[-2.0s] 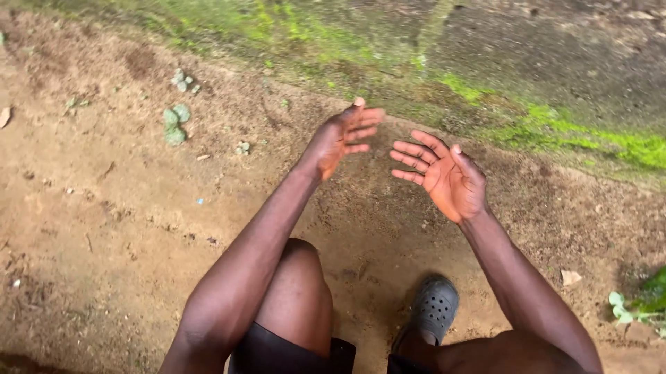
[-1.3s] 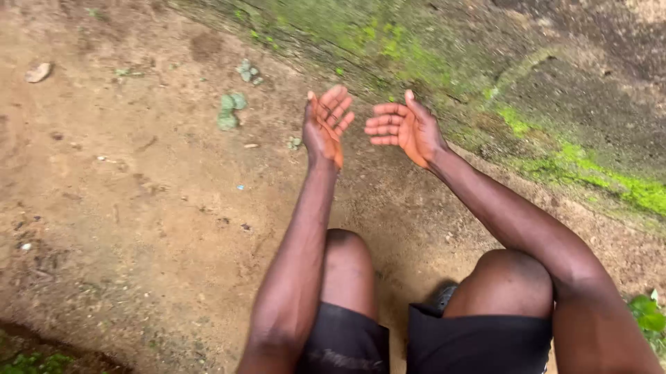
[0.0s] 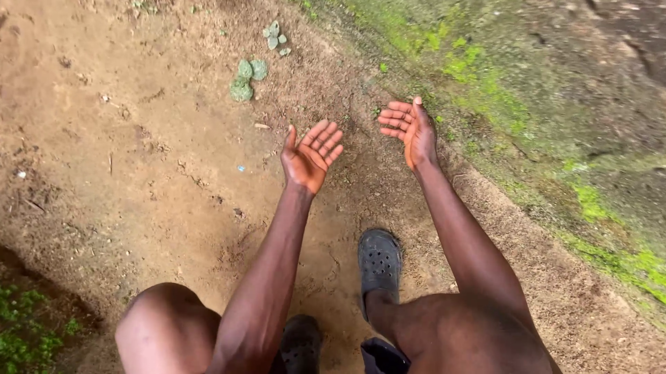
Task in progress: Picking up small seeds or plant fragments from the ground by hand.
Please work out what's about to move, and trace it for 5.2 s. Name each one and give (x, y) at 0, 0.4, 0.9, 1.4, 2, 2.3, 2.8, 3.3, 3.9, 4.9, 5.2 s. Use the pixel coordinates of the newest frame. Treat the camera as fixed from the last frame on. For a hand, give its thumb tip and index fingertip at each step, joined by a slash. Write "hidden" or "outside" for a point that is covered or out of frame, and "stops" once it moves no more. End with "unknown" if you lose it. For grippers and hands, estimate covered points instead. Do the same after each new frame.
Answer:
bunch of tiny plant fragments: (377, 112) (377, 112) (382, 111) (379, 108) (367, 86) (357, 106) (339, 143) (293, 181) stops
left hand: (289, 125)/(326, 120) (295, 128)/(332, 121) (292, 133)/(326, 124) (294, 137)/(327, 128) (287, 139)/(321, 130) (280, 143)/(315, 133) (286, 151)/(315, 141) (277, 162)/(296, 152) (267, 166)/(286, 154) (277, 167)/(295, 157) (276, 167)/(296, 156)
right hand: (420, 99)/(390, 104) (382, 122)/(386, 108) (387, 108)/(387, 109) (386, 107)/(382, 111) (366, 84)/(370, 76) (374, 82)/(370, 83) (342, 140)/(340, 140) (305, 160)/(303, 151) (320, 132)/(315, 133) (333, 141)/(328, 134) (338, 139)/(335, 133)

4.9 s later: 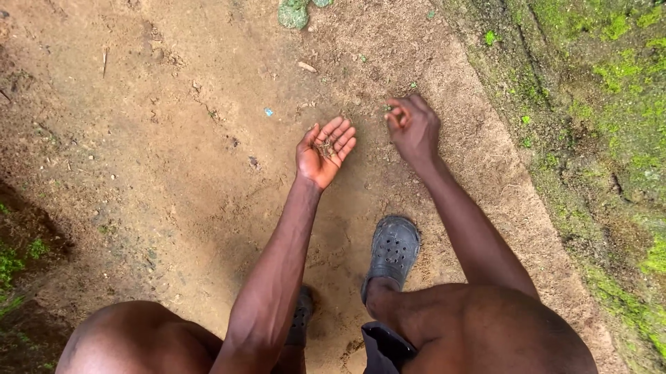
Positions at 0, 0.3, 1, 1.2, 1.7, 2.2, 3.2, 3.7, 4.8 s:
bunch of tiny plant fragments: (327, 149) (328, 149) (332, 149) (331, 151) (328, 153) (325, 152) (324, 151) (321, 144) (307, 137)
left hand: (315, 125)/(339, 118) (314, 124)/(341, 118) (321, 125)/(348, 121) (320, 128)/(347, 123) (319, 128)/(347, 123) (315, 128)/(341, 124) (314, 127)/(340, 122) (310, 120)/(338, 115) (298, 117)/(321, 110)
right hand: (391, 112)/(387, 102) (391, 109)/(389, 102) (385, 122)/(385, 126) (377, 129)/(379, 130) (339, 157)/(342, 153) (413, 104)/(418, 89) (379, 105)/(378, 99) (396, 87)/(389, 92) (329, 118)/(328, 117)

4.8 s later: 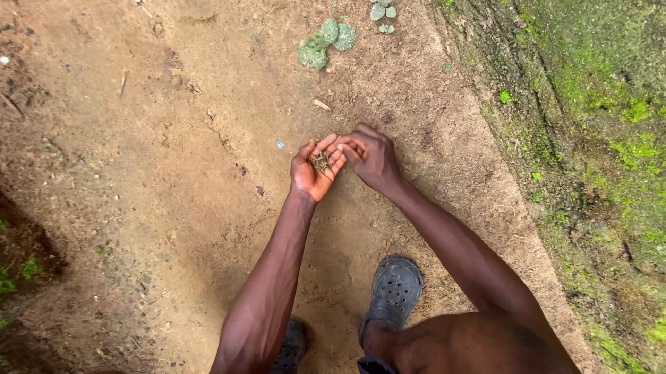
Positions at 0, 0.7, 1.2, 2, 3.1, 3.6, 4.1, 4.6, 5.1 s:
bunch of tiny plant fragments: (319, 161) (329, 160) (349, 154) (352, 158) (341, 162) (316, 145) (322, 141) (321, 145) (319, 136)
left hand: (312, 141)/(335, 136) (321, 138)/(345, 134) (341, 132)/(364, 129) (344, 136)/(369, 133) (329, 141)/(354, 135) (301, 128)/(322, 120) (305, 124)/(326, 116) (306, 129)/(327, 121) (304, 119)/(326, 111)
right hand: (344, 145)/(342, 144) (382, 101)/(382, 101) (376, 148)/(371, 143) (461, 63)/(451, 66) (394, 134)/(394, 134) (341, 68)/(337, 25) (331, 51)/(329, 42) (320, 60)/(331, 34) (331, 55)/(330, 40)

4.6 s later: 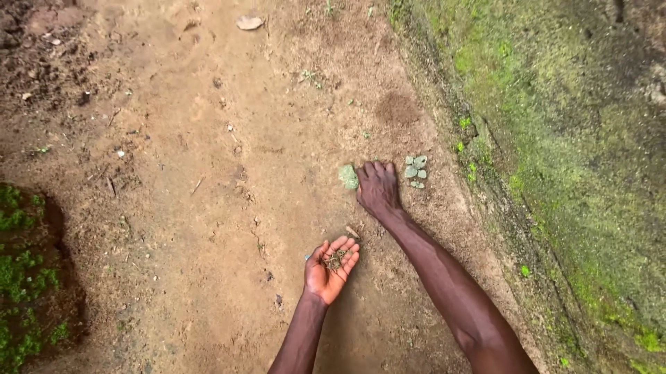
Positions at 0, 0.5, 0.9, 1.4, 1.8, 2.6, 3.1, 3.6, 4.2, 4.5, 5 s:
broad-leaved speckled weed: (351, 176) (348, 181) (360, 191) (395, 191) (384, 205) (356, 225) (351, 246) (349, 252) (354, 260) stops
small gray-green leafy weed: (415, 168) (415, 168) (415, 168) (415, 168) (415, 168) (415, 168) (415, 168) (405, 162) (411, 179) (408, 179) (381, 232)
bunch of tiny plant fragments: (334, 260) (334, 251) (337, 246) (345, 251) (346, 242) (345, 235) (344, 230) (341, 237) (346, 245) stops
left hand: (324, 243)/(344, 239) (324, 234)/(345, 230) (328, 228)/(347, 224) (335, 234)/(356, 231) (336, 227)/(357, 224) (342, 201)/(365, 197) (336, 213)/(356, 208) (334, 222)/(353, 217) (340, 227)/(359, 223) stops
right hand: (348, 188)/(361, 170) (359, 185)/(360, 173) (362, 202)/(369, 189) (387, 198)/(387, 191) (385, 212)/(393, 197) (354, 226)/(358, 214) (408, 178)/(421, 149) (415, 162)/(411, 157) (418, 179)/(416, 168) (411, 174)/(409, 173) (373, 224)/(372, 222)

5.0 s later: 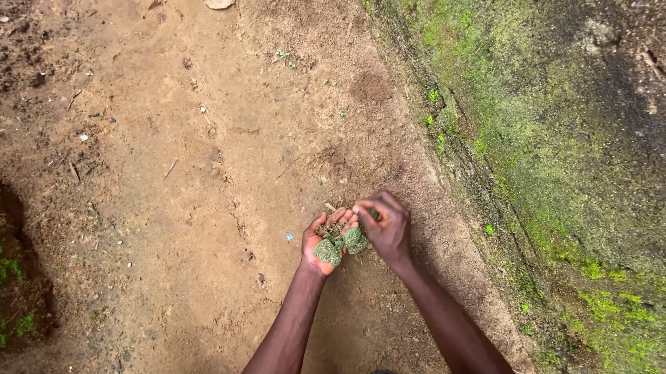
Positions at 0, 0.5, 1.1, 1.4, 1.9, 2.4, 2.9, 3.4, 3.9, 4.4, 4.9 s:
broad-leaved speckled weed: (340, 245) (336, 256) (336, 251) (323, 249) (292, 302) hidden hidden hidden hidden hidden hidden
small gray-green leafy weed: (370, 213) (343, 237) (330, 233) (314, 231) (253, 253) hidden hidden hidden hidden hidden hidden
bunch of tiny plant fragments: (330, 232) (330, 237) (321, 233) (308, 231) (246, 259) hidden hidden hidden hidden hidden hidden
left hand: (323, 213)/(343, 208) (329, 220)/(348, 215) (316, 215)/(336, 208) (301, 211)/(319, 204) (227, 208)/(274, 188) unknown
right hand: (360, 207)/(359, 205) (344, 238)/(346, 236) (375, 229)/(357, 207) (362, 217)/(338, 202) (426, 232)/(335, 206) unknown

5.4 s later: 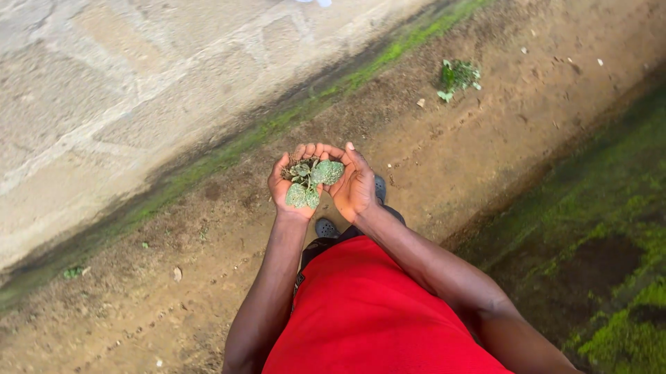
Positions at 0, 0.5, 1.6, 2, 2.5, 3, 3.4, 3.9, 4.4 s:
broad-leaved speckled weed: (312, 184) (415, 161) (548, 123) (569, 70) (583, 38) (610, 11) (576, 22) outside outside
small gray-green leafy weed: (301, 169) (411, 143) (551, 106) (572, 52) (584, 22) outside (572, 9) outside hidden
bunch of tiny plant fragments: (290, 171) (401, 142) (543, 101) (565, 47) (576, 17) outside (567, 8) outside hidden
left hand: (284, 154)/(301, 147) (400, 121)/(420, 121) (547, 83)/(567, 90) (569, 30)/(587, 37) (577, 2)/(597, 6) outside outside outside outside
right hand: (352, 146)/(325, 148) (480, 135)/(446, 129) (632, 106)/(598, 94) (653, 42)/(618, 39) (657, 4)/(623, 7) outside outside outside outside

